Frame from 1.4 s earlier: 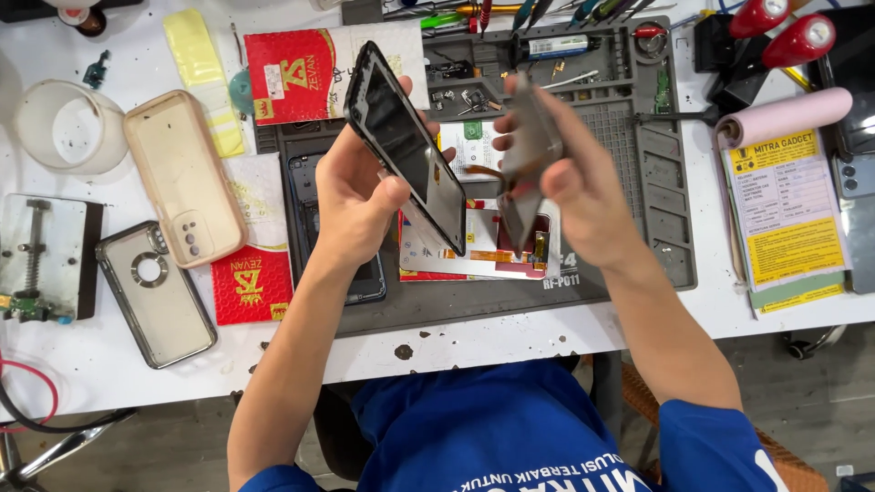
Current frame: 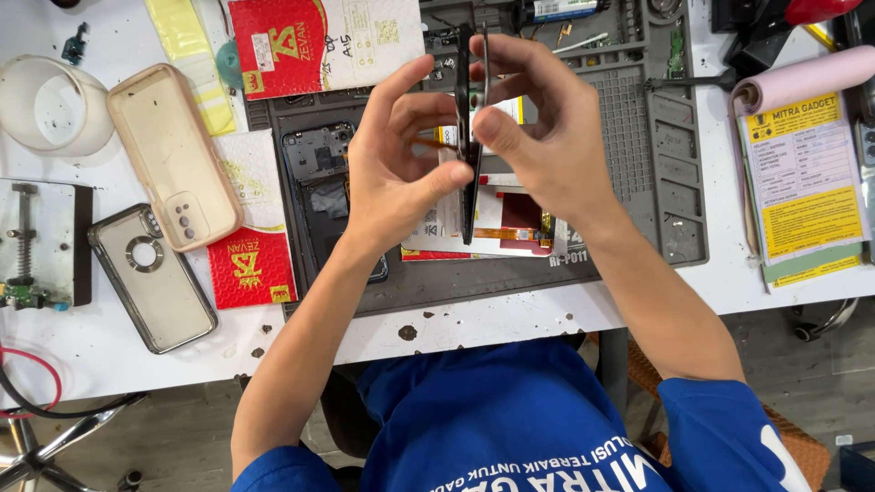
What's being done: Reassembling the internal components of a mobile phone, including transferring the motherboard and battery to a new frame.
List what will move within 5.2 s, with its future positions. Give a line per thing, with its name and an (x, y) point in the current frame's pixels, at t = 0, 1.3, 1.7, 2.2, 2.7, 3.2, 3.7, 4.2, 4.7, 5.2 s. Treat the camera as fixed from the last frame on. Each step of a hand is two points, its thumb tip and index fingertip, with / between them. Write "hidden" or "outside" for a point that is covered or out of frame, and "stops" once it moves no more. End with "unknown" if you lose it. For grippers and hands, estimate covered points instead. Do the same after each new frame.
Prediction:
phone midframe with motherboard: (465, 134) (438, 168) (439, 180) (440, 169) (444, 161) (437, 163) (435, 155) (406, 131) (423, 131) (452, 145)
gray-backed display panel with orange flex cable: (483, 123) (529, 146) (539, 161) (514, 147) (528, 111) (504, 111) (508, 111) (502, 151) (474, 169) (480, 141)
left hand: (465, 172)/(424, 63) (394, 110)/(453, 104) (407, 120)/(467, 139) (409, 122)/(468, 133) (424, 129)/(461, 105) (419, 124)/(455, 107) (429, 135)/(438, 107) (406, 131)/(398, 74) (427, 140)/(414, 76) (454, 170)/(422, 74)
right hand: (481, 118)/(477, 46) (510, 81)/(488, 102) (487, 117)/(465, 136) (506, 63)/(474, 88) (500, 77)/(457, 82) (469, 92)/(450, 76) (535, 45)/(470, 58) (497, 156)/(499, 36) (466, 196)/(457, 74) (473, 159)/(489, 35)

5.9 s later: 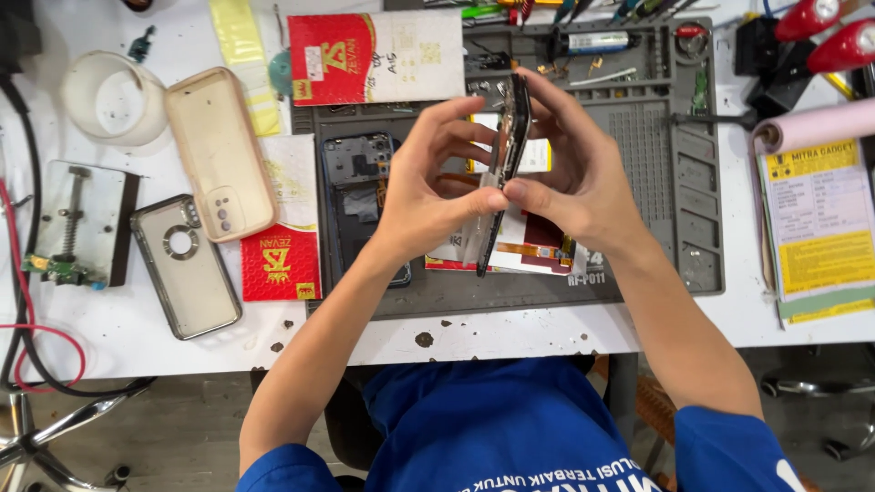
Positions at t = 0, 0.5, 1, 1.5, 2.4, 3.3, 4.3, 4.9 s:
phone midframe with motherboard: (500, 171) (496, 156) (503, 153) (492, 142) (656, 88) (502, 218) (500, 226) (488, 226)
white and maroon backed display panel: (509, 243) (509, 243) (509, 243) (509, 243) (511, 231) (497, 138) (487, 136) (487, 136)
left hand: (506, 200)/(481, 105) (514, 181)/(469, 94) (455, 134)/(458, 96) (448, 130)/(448, 165) (488, 269)/(496, 196) (455, 163)/(468, 108) (458, 275)/(469, 194) (459, 274)/(470, 200)
right hand: (507, 182)/(521, 73) (512, 173)/(508, 126) (513, 157)/(502, 139) (509, 180)/(549, 70) (624, 150)/(700, 34) (529, 265)/(506, 182) (491, 241)/(494, 245) (488, 238)/(486, 242)

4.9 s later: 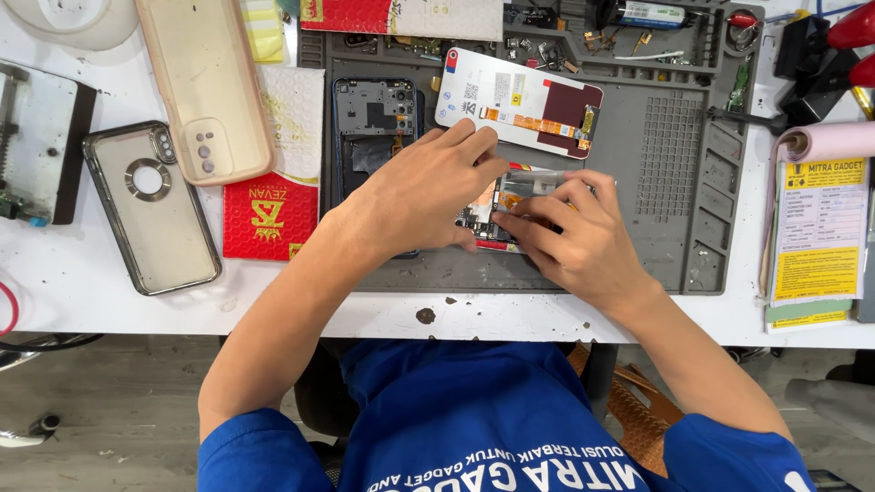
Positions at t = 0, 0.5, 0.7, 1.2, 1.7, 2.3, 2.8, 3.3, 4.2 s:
phone midframe with motherboard: (509, 205) (515, 207) (519, 205) (524, 210) (515, 208) (507, 206) (511, 207) (538, 201) (546, 210)
left hand: (468, 252)/(492, 174) (469, 251)/(492, 176) (467, 248)/(491, 178) (469, 250)/(493, 175) (470, 253)/(498, 173) (471, 254)/(503, 172) (471, 247)/(509, 164) (470, 221)/(492, 184) (497, 234)/(481, 228)
right hand: (510, 218)/(508, 222) (501, 223)/(502, 220) (500, 217)/(509, 231) (510, 226)/(502, 222) (520, 228)/(498, 216) (513, 220)/(501, 221) (507, 222)/(502, 224) (509, 225)/(510, 230) (537, 163)/(554, 63)

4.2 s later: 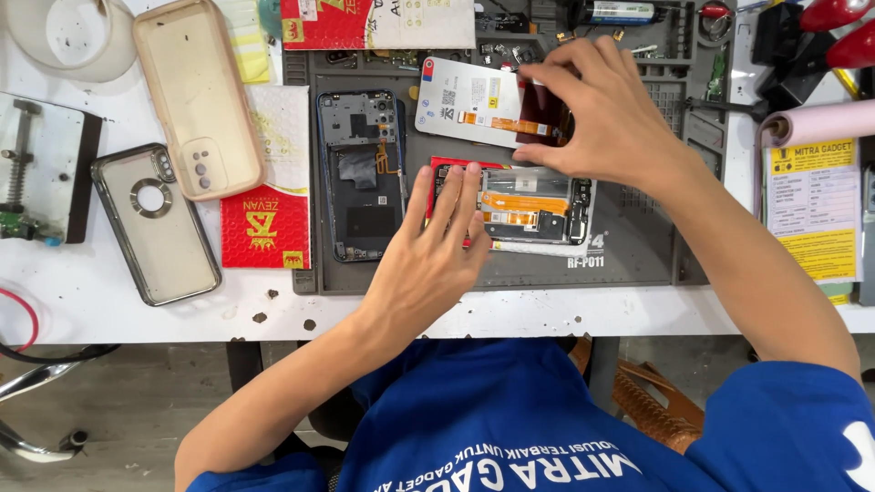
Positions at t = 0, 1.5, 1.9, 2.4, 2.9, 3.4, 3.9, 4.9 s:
white and maroon backed display panel: (492, 105) (655, 89) (523, 110) stops
white phone battery with yellow edges: hidden (523, 39) (421, 19) (568, 186) (532, 204) (527, 202) stops
left hand: (482, 234)/(466, 229) (490, 43)/(473, 51) (369, 27)/(369, 48) (565, 184)/(547, 178) (497, 232)/(492, 205) (486, 254)/(478, 190) (485, 243)/(476, 212) (496, 242)/(477, 206)
right hand: (519, 163)/(528, 66) (654, 158)/(691, 77) (547, 158)/(550, 75) (580, 181)/(577, 176) (548, 222)/(540, 220) (538, 214)/(535, 212) (534, 228)/(530, 208) (563, 199)/(533, 207)

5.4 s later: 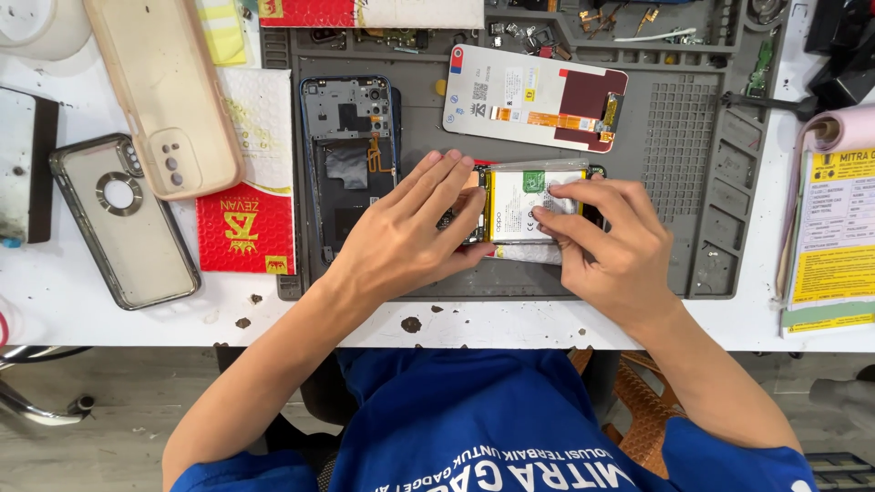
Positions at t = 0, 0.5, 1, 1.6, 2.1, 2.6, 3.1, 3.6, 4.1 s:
left hand: (500, 237)/(478, 193) (503, 245)/(477, 193) (496, 248)/(482, 187) (498, 255)/(467, 195) (500, 250)/(473, 191) (476, 236)/(478, 186) (479, 237)/(483, 190) (479, 254)/(486, 194) (466, 263)/(486, 193)
right hand: (565, 206)/(542, 214) (561, 206)/(543, 215) (551, 211)/(542, 216) (553, 213)/(542, 216) (556, 214)/(540, 212) (505, 256)/(483, 221) (498, 251)/(486, 223) (486, 271)/(483, 222) (496, 272)/(481, 221)

